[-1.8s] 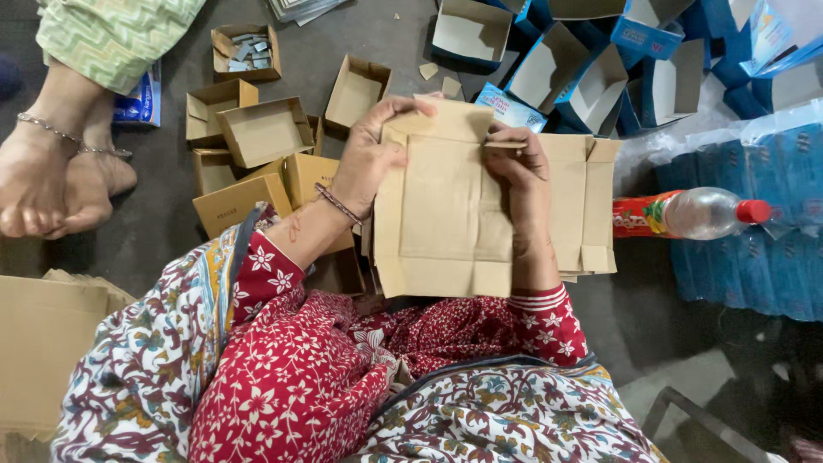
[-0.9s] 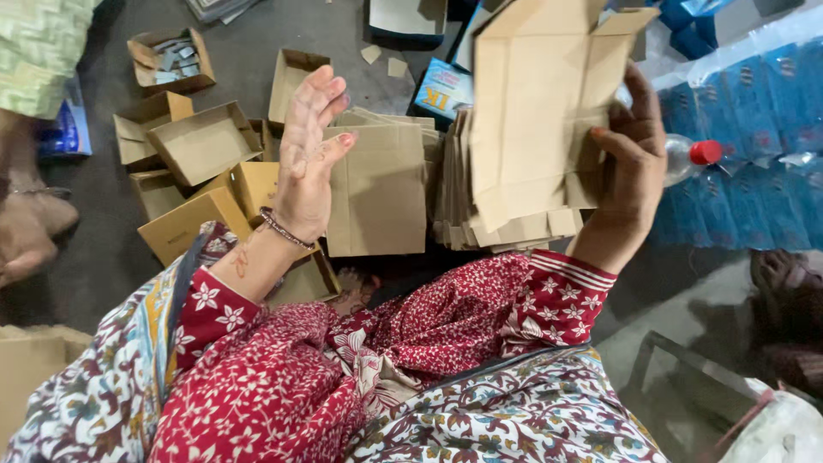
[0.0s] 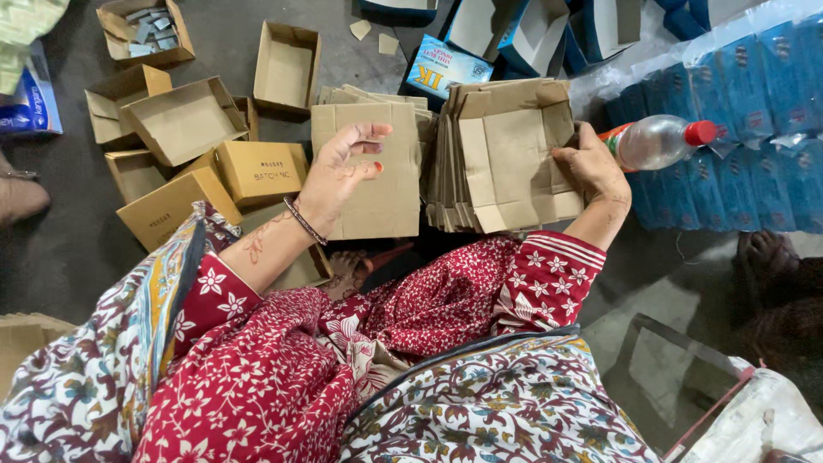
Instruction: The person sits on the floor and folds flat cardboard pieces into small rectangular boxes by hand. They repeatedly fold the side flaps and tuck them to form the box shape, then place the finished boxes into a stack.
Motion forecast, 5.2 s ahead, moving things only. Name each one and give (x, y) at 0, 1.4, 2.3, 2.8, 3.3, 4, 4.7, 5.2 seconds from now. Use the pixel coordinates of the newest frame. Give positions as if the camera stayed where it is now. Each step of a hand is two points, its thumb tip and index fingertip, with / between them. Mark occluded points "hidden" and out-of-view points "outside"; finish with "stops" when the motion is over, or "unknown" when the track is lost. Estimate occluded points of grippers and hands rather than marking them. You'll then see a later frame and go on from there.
bundle of flat cardboard sheets: (23, 347) (23, 347) (23, 347) (23, 347) (23, 347) (23, 347) (12, 330) outside
left hand: (376, 172)/(386, 133) (306, 198)/(305, 174) (103, 189)/(80, 150) outside (264, 243)/(268, 217) (145, 268)/(50, 251) (119, 307)/(5, 276) outside
right hand: (553, 151)/(562, 127) (332, 226)/(318, 200) (332, 184)/(318, 149) (455, 110)/(411, 67) (476, 234)/(447, 217) (409, 210)/(413, 193) (427, 211)/(432, 192) (419, 201)/(426, 182)

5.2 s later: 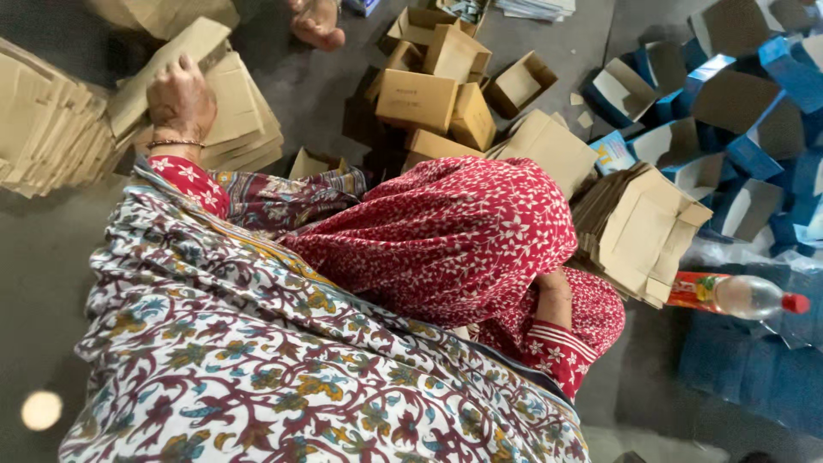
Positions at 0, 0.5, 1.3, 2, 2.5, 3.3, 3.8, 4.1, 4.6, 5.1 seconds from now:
bundle of flat cardboard sheets: (167, 77) (321, 113) (539, 165) (529, 174) (523, 179) (529, 173) (529, 179) stops
flat brown cardboard blank: hidden hidden hidden (508, 195) (493, 199) (492, 191) (504, 186) (530, 171) (560, 180) (520, 223)
right hand: (508, 240)/(517, 235) (522, 224)/(522, 217) (535, 221)/(579, 190) (535, 212)/(559, 195) (530, 216)/(558, 195) (525, 204)/(558, 180) (554, 194)/(564, 177) (551, 199)/(553, 191) (569, 200)/(573, 186) (565, 230)/(569, 208)

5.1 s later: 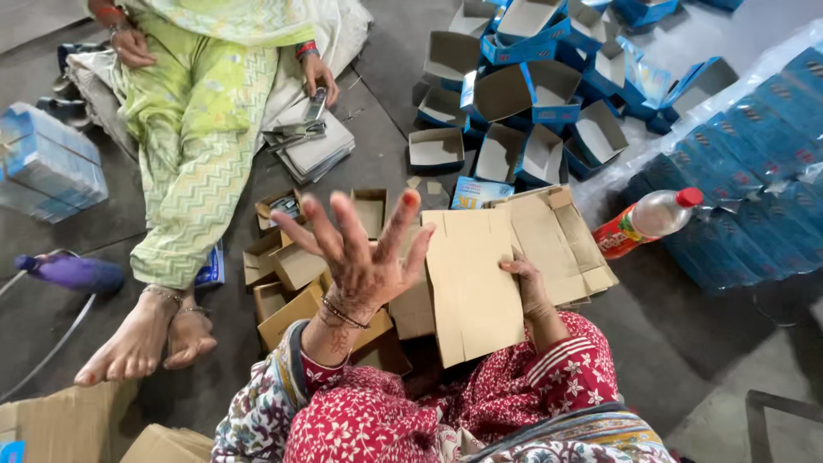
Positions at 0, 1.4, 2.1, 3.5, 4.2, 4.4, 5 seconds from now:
flat brown cardboard blank: (473, 283) (475, 304) (471, 257) (434, 268) (457, 266) (458, 268) (463, 284)
left hand: (433, 227)/(385, 171) (443, 268)/(433, 229) (431, 229)/(421, 191) (395, 248)/(368, 202) (411, 236)/(403, 208) (415, 236)/(407, 209) (416, 259)/(407, 260)
right hand: (506, 260)/(495, 236) (735, 364)/outside (627, 213)/(734, 164) (585, 214)/(631, 139) (504, 228)/(493, 199) (509, 235)/(501, 201) (500, 238)/(504, 227)

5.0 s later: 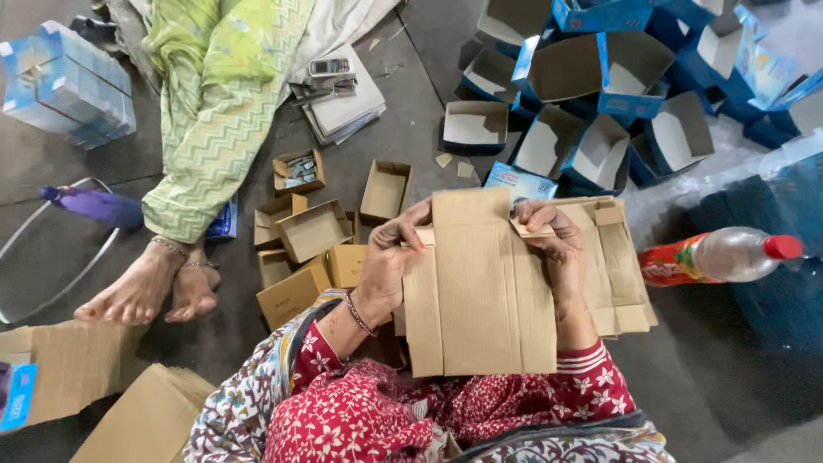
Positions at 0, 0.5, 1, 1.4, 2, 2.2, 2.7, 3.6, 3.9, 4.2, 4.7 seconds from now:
flat brown cardboard blank: (476, 286) (503, 249) (496, 223) (452, 159) (404, 217) (407, 252) (412, 258) (421, 242) (429, 260) (436, 271) (456, 277)
left hand: (429, 250)/(418, 252) (456, 257)/(484, 219) (450, 271)/(468, 223) (409, 214)/(410, 195) (340, 225)/(339, 216) (355, 233)/(356, 221) (370, 226)/(369, 211) (377, 208)/(377, 189) (390, 215)/(393, 197) (403, 219)/(406, 201) (412, 239)/(402, 234)
right hand: (528, 240)/(536, 229) (543, 209)/(548, 189) (555, 202)/(565, 178) (490, 223)/(520, 197) outside (604, 438)/(593, 436) (562, 218)/(640, 173) (520, 217)/(576, 173) (480, 222)/(482, 186) (491, 229)/(493, 212) (509, 227)/(509, 217)

